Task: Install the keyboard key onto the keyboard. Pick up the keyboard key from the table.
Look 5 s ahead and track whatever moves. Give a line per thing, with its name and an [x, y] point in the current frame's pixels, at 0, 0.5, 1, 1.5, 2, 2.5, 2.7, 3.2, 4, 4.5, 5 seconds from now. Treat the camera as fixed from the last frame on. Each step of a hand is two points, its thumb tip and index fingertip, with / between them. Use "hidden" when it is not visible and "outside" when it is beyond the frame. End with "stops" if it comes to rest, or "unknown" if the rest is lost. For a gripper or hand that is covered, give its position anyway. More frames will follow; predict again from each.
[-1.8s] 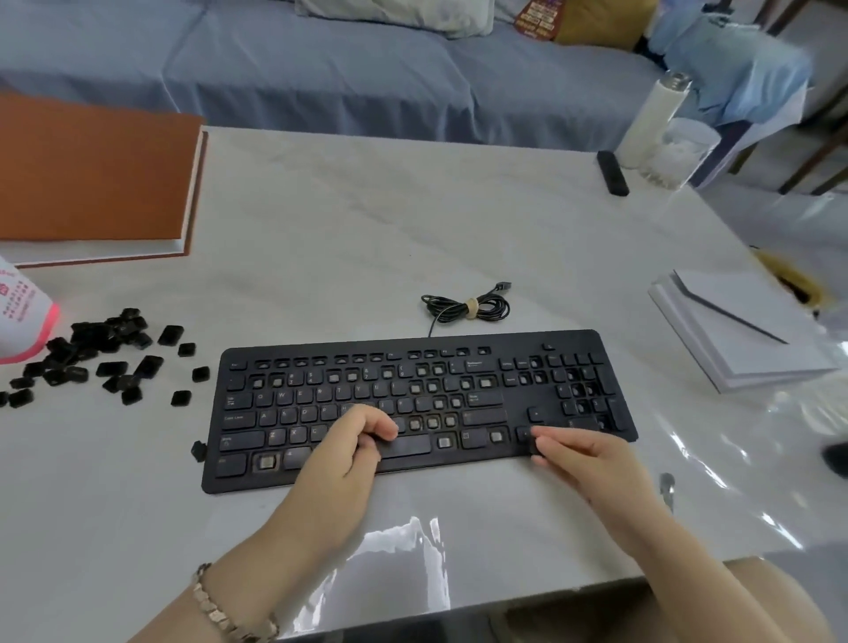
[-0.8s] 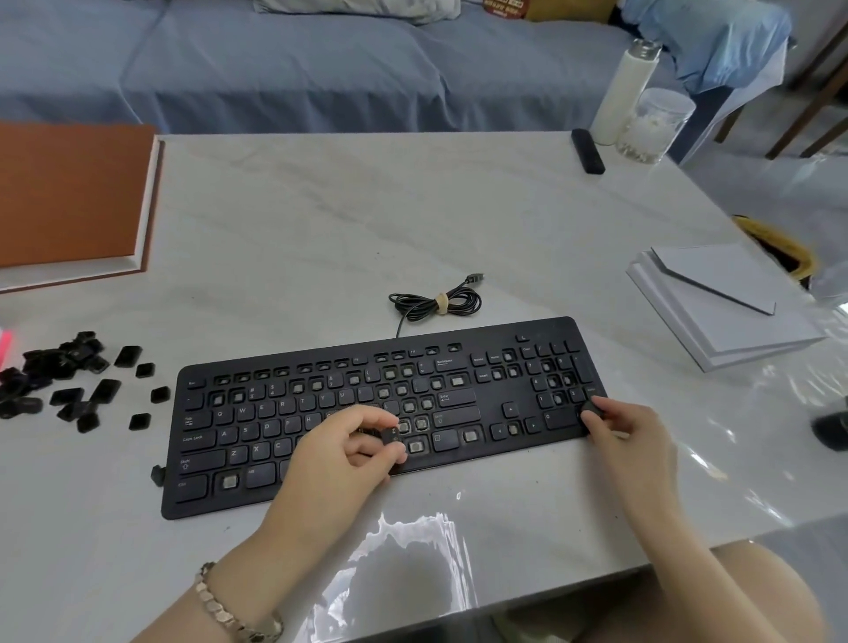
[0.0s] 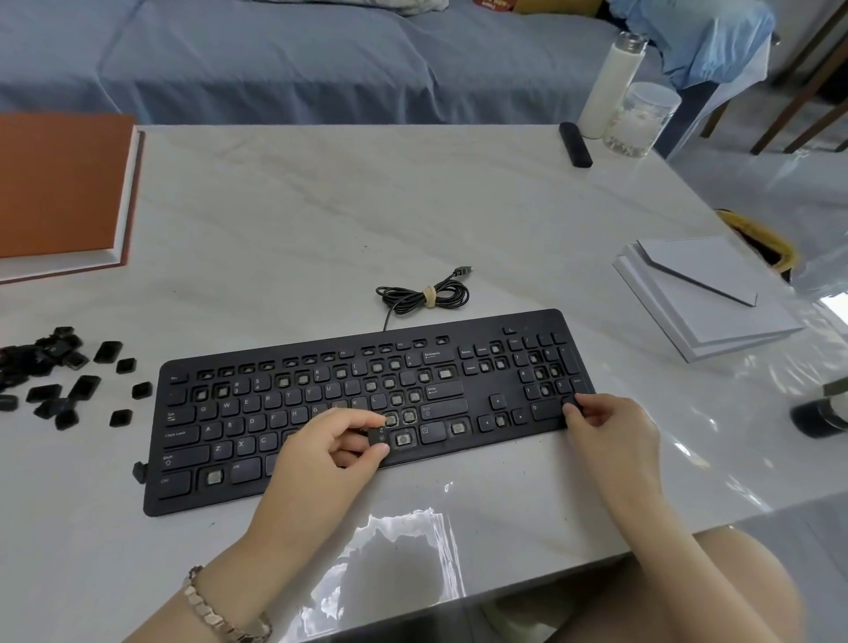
small black keycap: [376, 436] [369, 443] [368, 444] [366, 435] [315, 437] [237, 447] [252, 403] [221, 378] [224, 386] stops
small black keycap: [139, 472] [139, 472] [139, 472] [139, 472] [139, 472] [139, 472] [139, 472] [139, 472] [79, 455] [62, 451] [47, 448]
left hand: [386, 448]/[392, 426] [379, 455]/[389, 435] [379, 455]/[388, 436] [383, 446]/[376, 430] [333, 452]/[311, 433] [242, 468]/[234, 447] [141, 464]/[156, 430] [122, 485]/[152, 452] [78, 466]/[76, 446] [51, 452]/[61, 435] [54, 462]/[45, 427]
right hand: [569, 403]/[569, 394] [568, 402]/[571, 390] [568, 400]/[570, 391] [562, 411]/[568, 416] [343, 428]/[343, 421] [245, 445]/[236, 437] [249, 405]/[240, 391] [209, 380]/[209, 367] [213, 384]/[211, 372] [218, 384]/[213, 375] [211, 393]/[192, 373]

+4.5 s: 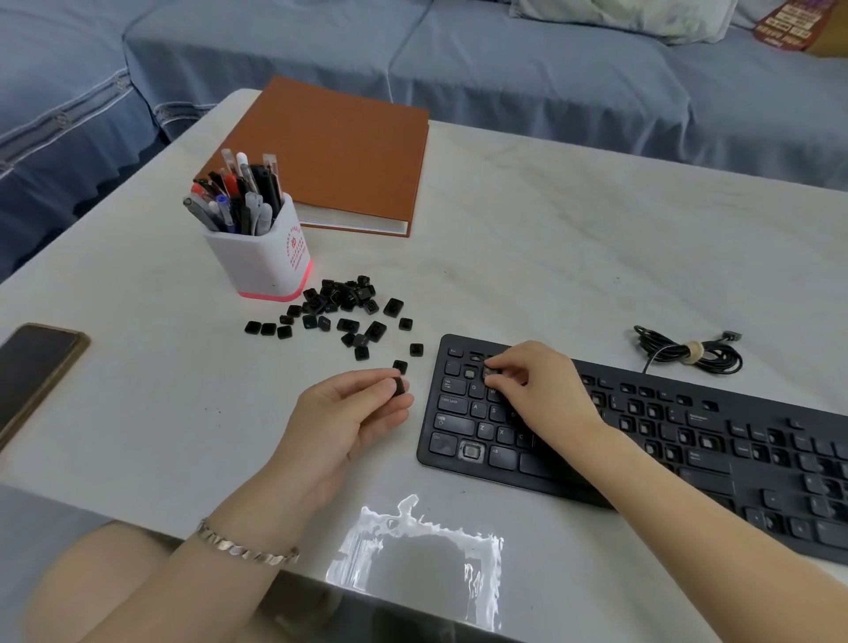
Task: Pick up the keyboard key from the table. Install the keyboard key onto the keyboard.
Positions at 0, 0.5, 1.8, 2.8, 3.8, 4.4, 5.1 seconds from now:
small black keycap: [398, 386] [405, 383] [377, 402] [374, 401] [375, 399] [376, 398] [523, 435]
left hand: [393, 384]/[403, 373] [409, 396]/[413, 366] [388, 414]/[386, 389] [387, 414]/[381, 384] [386, 413]/[380, 385] [380, 410]/[383, 386] [531, 450]/[545, 430]
right hand: [489, 369]/[482, 360] [483, 376]/[466, 352] [486, 371]/[478, 355] [489, 381]/[482, 368] [487, 370]/[481, 358] [486, 391]/[487, 382] [523, 439]/[521, 418]

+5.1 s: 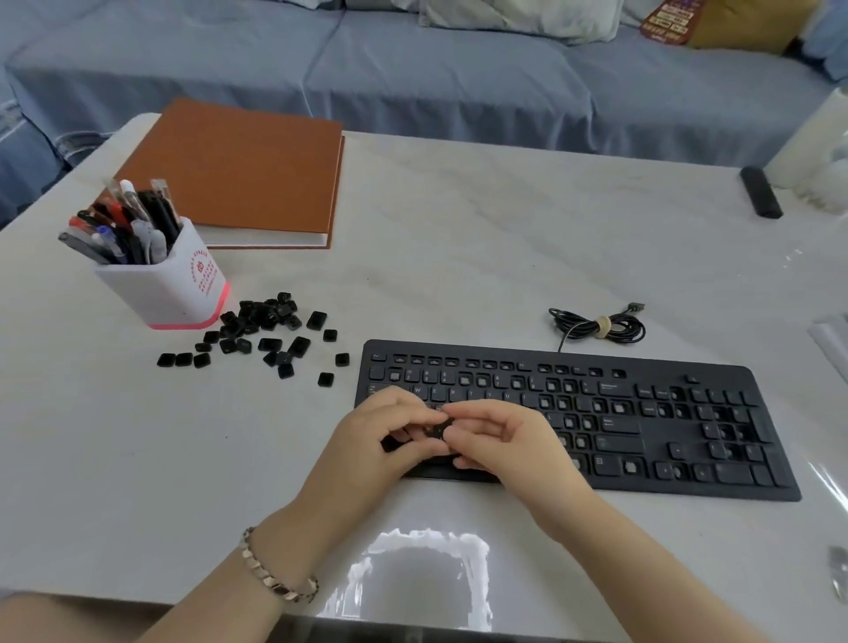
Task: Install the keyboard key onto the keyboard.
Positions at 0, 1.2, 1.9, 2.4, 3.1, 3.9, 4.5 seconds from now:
small black keycap: [439, 428] [484, 379] [482, 377] [483, 377] [484, 378] [484, 377] hidden
small black keycap: [325, 379] [325, 379] [325, 379] [325, 379] [325, 379] [325, 379] [312, 392]
left hand: [447, 442]/[455, 419] [394, 408]/[395, 375] [392, 409]/[394, 373] [392, 410]/[393, 375] [393, 409]/[394, 373] [393, 408]/[395, 373] [310, 391]/[322, 383]
right hand: [440, 432]/[435, 411] [486, 386]/[486, 376] [481, 382]/[485, 374] [485, 379]/[485, 375] [480, 385]/[478, 375] [481, 398]/[487, 379] [409, 390]/[398, 383]

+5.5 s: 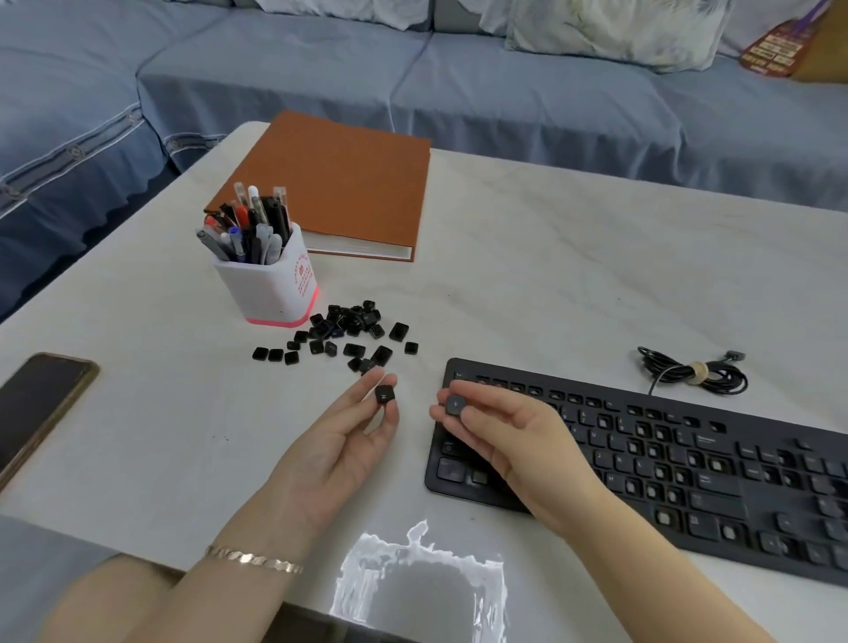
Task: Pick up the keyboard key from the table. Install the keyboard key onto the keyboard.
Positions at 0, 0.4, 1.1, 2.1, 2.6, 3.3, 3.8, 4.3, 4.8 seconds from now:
small black keycap: [454, 404] [537, 423] [786, 543] [794, 546] [789, 546] [781, 543] [795, 548] stops
small black keycap: [384, 394] [454, 409] [614, 486] [626, 516] [619, 523] [629, 510] [607, 521] [591, 516] [629, 488]
left hand: [383, 394]/[390, 373] [457, 410]/[462, 401] [608, 509]/[621, 471] [606, 529]/[638, 515] [602, 538]/[625, 515] [621, 530]/[633, 503] [587, 530]/[607, 500] [575, 515]/[579, 495] [517, 440]/[519, 406]
right hand: [458, 411]/[444, 387] [524, 447]/[526, 400] [769, 555]/[782, 530] [771, 552]/[792, 538] [775, 552]/[778, 544] [758, 550]/[756, 532] [597, 533]/[588, 522] [577, 526]/[566, 501] [613, 497]/[612, 478]

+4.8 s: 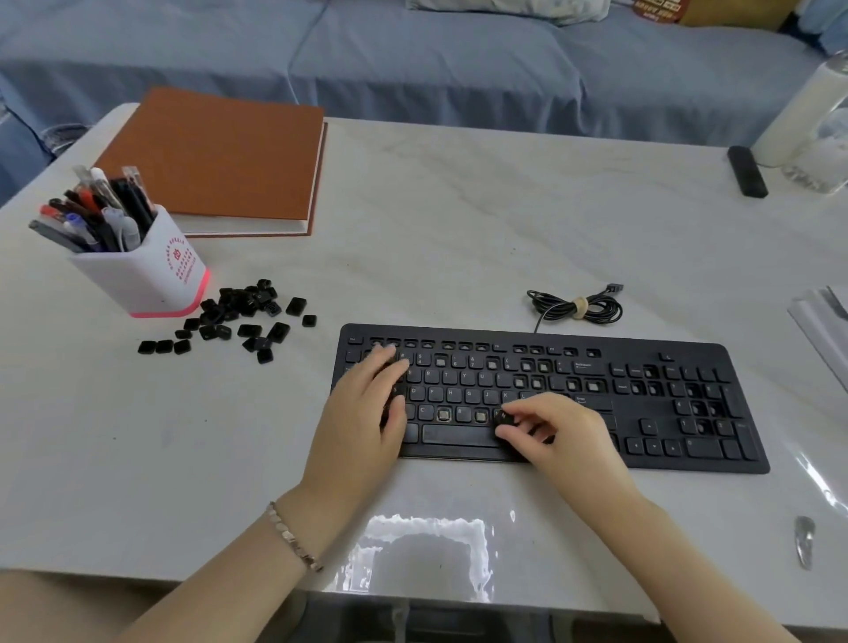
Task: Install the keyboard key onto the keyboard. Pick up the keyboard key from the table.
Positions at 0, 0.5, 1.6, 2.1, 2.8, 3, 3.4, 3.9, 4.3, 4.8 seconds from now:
small black keycap: [504, 418] [491, 414] [484, 410] [482, 412] [481, 412] [483, 410] [486, 410] stops
wide black keycap: [278, 331] [278, 331] [278, 331] [278, 331] [278, 331] [278, 331] [278, 331] [275, 331] [272, 350] [271, 369]
black keycap: hidden hidden hidden hidden hidden hidden hidden [265, 352] [246, 368] [209, 397]
left hand: [399, 390]/[407, 360] [406, 402]/[401, 365] [406, 401]/[399, 364] [405, 401]/[400, 365] [406, 401]/[401, 364] [405, 401]/[400, 365] [406, 402]/[401, 366] [278, 336]/[267, 292] [253, 369]/[250, 366] [204, 357]/[209, 369]
right hand: [498, 429]/[495, 412] [484, 420]/[478, 403] [483, 417]/[479, 402] [478, 415]/[474, 401] [479, 422]/[477, 412] [479, 429]/[481, 410] [477, 426]/[476, 416] [369, 380]/[361, 378] [299, 355]/[288, 348] [265, 359]/[272, 361]

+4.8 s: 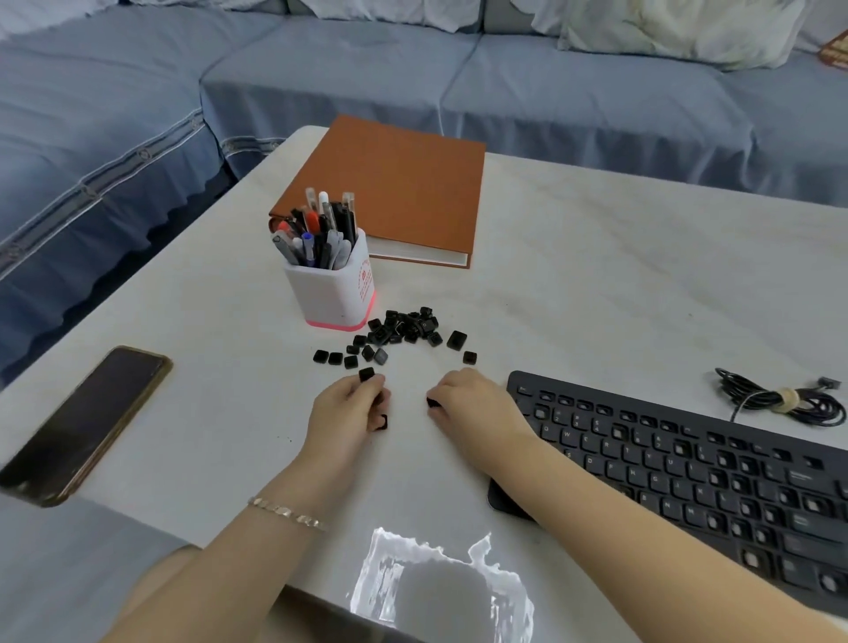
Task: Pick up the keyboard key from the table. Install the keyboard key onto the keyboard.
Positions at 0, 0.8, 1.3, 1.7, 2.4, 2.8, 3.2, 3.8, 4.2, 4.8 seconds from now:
wide black keycap: [433, 402] [644, 436] [692, 501] [667, 561] outside [762, 569] [752, 559] [764, 563] [761, 563] [792, 563]
small black keycap: [367, 374] [435, 417] stops
black keycap: [382, 422] [453, 444] hidden hidden [674, 568] [666, 575] [663, 567] [654, 551] [667, 549] hidden
left hand: [381, 380]/[387, 394] [478, 417]/[486, 421] [659, 492]/[668, 509] [553, 506]/[583, 501] [682, 571]/[720, 550] [686, 577]/[692, 579] [683, 571]/[685, 574] [655, 556]/[652, 556] [662, 554]/[666, 535] [652, 551]/[683, 524]
right hand: [432, 393]/[431, 393] [628, 448]/[643, 414] [676, 523]/[704, 485] [654, 577]/[649, 541] outside [759, 579]/[749, 549] [750, 566]/[743, 537] [772, 588]/[753, 552] [752, 567]/[732, 539] [795, 554]/[799, 538]

